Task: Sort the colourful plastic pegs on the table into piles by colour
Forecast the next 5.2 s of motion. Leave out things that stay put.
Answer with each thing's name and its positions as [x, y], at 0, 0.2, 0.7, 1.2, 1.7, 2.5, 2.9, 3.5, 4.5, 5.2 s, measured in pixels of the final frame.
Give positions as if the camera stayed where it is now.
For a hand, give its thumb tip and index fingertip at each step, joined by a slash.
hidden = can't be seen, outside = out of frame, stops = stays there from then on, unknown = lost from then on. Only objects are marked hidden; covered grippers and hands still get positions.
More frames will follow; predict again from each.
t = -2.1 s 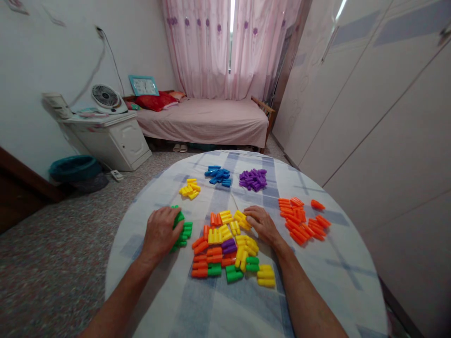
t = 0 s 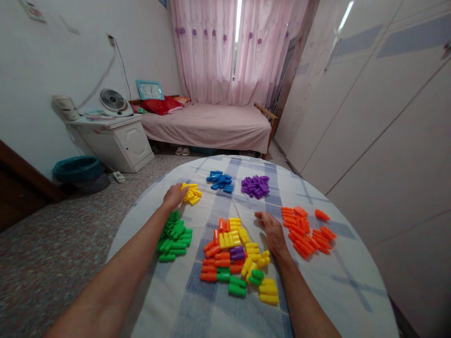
yellow peg block: [235, 224] [235, 224] [238, 222] [213, 201] [195, 192] hidden hidden hidden hidden hidden
yellow peg block: [234, 238] [234, 238] [234, 238] [234, 238] [234, 238] [231, 235] [201, 196] hidden hidden hidden
yellow peg block: [224, 240] [224, 240] [224, 240] [224, 240] [224, 240] [224, 240] [224, 240] [224, 240] [190, 183] hidden
left hand: [189, 187]/[187, 188] [195, 190]/[194, 186] [237, 227]/[238, 220] [215, 200]/[215, 197] [201, 194]/[202, 190] [231, 237]/[234, 232] [202, 195]/[201, 191] [208, 202]/[210, 199] [192, 184]/[193, 180] [228, 235]/[228, 224]

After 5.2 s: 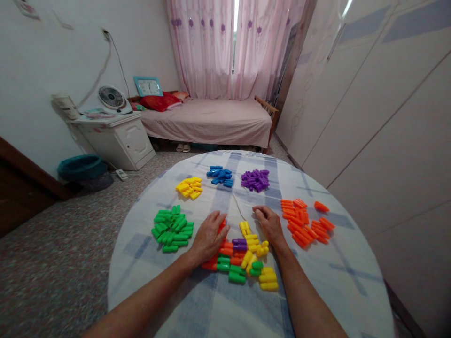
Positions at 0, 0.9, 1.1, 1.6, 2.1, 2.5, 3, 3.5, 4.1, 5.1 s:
yellow peg block: [245, 228] [246, 231] [245, 229] [215, 187] [209, 192] stops
orange peg block: [223, 223] [223, 223] [223, 223] [223, 223] [223, 223] [234, 223] [263, 201] [301, 205] hidden hidden
left hand: [228, 227]/[228, 216] [242, 235]/[246, 228] [243, 234]/[249, 227] [218, 194]/[217, 189] [226, 214]/[228, 209] [230, 217]/[232, 209] [230, 216]/[233, 213] [230, 215]/[233, 214] [224, 209]/[229, 208] [220, 207]/[228, 208]
right hand: [257, 211]/[253, 210] [257, 211]/[252, 210] [257, 210]/[253, 210] [257, 210]/[253, 210] [255, 212]/[252, 209] [241, 228]/[233, 220] [269, 206]/[266, 203] [295, 208]/[293, 203] [227, 242]/[228, 233] [251, 218]/[249, 210]

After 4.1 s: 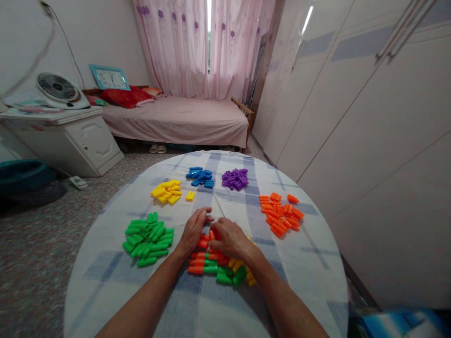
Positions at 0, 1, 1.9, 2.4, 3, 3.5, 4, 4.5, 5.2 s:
yellow peg block: [244, 240] [244, 240] [244, 240] [244, 240] [246, 242] [195, 196] [190, 196] [185, 196] [185, 196]
yellow peg block: [250, 250] [250, 250] [250, 250] [250, 250] [250, 250] [250, 250] [250, 250] [255, 256] [175, 186]
orange peg block: [204, 241] [204, 241] [285, 203] hidden hidden hidden hidden hidden hidden
left hand: [206, 211]/[212, 210] [203, 210]/[211, 210] [201, 209]/[209, 209] [214, 219]/[217, 216] [245, 248]/[249, 240] [193, 196]/[195, 194] [191, 198]/[193, 198] [262, 264]/[258, 253] [179, 188]/[180, 185]
right hand: [212, 244]/[213, 235] [234, 217]/[232, 209] [283, 205]/[287, 199] [245, 209]/[242, 205] stops

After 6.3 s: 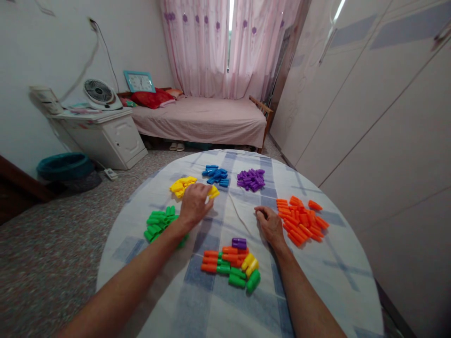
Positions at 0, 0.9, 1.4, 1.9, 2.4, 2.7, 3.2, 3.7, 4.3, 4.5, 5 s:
purple peg block: [239, 243] [243, 237] [261, 199] [266, 192] [270, 186] [265, 185] stops
orange peg block: [241, 258] [241, 258] [241, 258] [241, 258] [241, 258] [241, 258] [240, 255] [240, 249] [253, 226] [257, 223] [264, 219]
orange peg block: [210, 261] [210, 261] [210, 261] [210, 261] [210, 261] [210, 261] [210, 261] [210, 261] [226, 227] stops
green three-peg block: [223, 266] [223, 266] [223, 266] [223, 266] [223, 266] [223, 266] [223, 266] [223, 266] [237, 227] [241, 224] [245, 216]
left hand: [213, 200]/[213, 191] [237, 237]/[239, 233] [233, 231]/[235, 229] [232, 230]/[235, 230] [232, 230]/[234, 230] [231, 230]/[234, 229] [229, 227]/[233, 222] [230, 227]/[233, 223] [234, 236]/[236, 218] [233, 234]/[236, 218] [229, 226]/[233, 222]
right hand: [259, 212]/[255, 210] [249, 244]/[244, 232] [263, 204]/[263, 199] unknown

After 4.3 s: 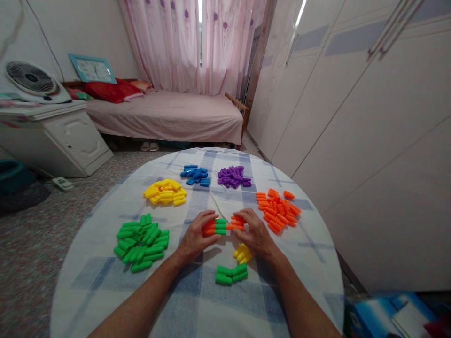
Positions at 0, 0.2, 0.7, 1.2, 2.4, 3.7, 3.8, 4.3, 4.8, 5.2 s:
orange peg block: [237, 223] [240, 220] [246, 214] [235, 223] hidden [219, 220] [221, 223] [251, 202] [276, 205] hidden
orange peg block: [209, 228] [213, 224] [210, 225] [207, 229] hidden [211, 219] [213, 221] [214, 219] [214, 218] [218, 222]
green three-peg block: [221, 226] [225, 222] [228, 214] [216, 227] [222, 226] [227, 233] stops
left hand: [219, 235]/[220, 217] [218, 234]/[219, 217] [213, 226]/[217, 221] [218, 232]/[222, 220] [216, 229]/[225, 220] [216, 226]/[216, 214] [216, 226]/[218, 215] [211, 224]/[216, 214] [215, 226]/[216, 215] [217, 230]/[219, 215]
right hand: [238, 230]/[233, 218] [241, 225]/[238, 216] [248, 218]/[248, 210] [236, 227]/[235, 217] [231, 218]/[228, 216] [225, 231]/[222, 215] [224, 233]/[222, 215] [248, 211]/[252, 196] [270, 205]/[274, 194] [223, 234]/[218, 214]

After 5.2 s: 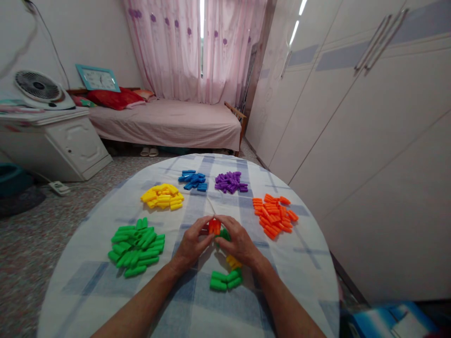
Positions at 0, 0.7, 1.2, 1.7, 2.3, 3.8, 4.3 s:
orange peg block: [214, 226] [282, 211] hidden hidden hidden hidden hidden
green three-peg block: [224, 236] [224, 236] [209, 232] [150, 230] hidden hidden hidden
green two-peg block: [218, 281] [218, 281] [218, 281] [218, 281] [218, 281] [211, 270] [140, 234]
left hand: [213, 235]/[215, 219] [216, 239]/[220, 229] [205, 240]/[214, 226] [159, 231]/[159, 224] [240, 268]/[249, 259] [207, 270]/[212, 263] [145, 234]/[144, 225]
right hand: [218, 238]/[213, 218] [278, 210]/[285, 202] [241, 219]/[237, 212] [241, 221]/[237, 216] stops

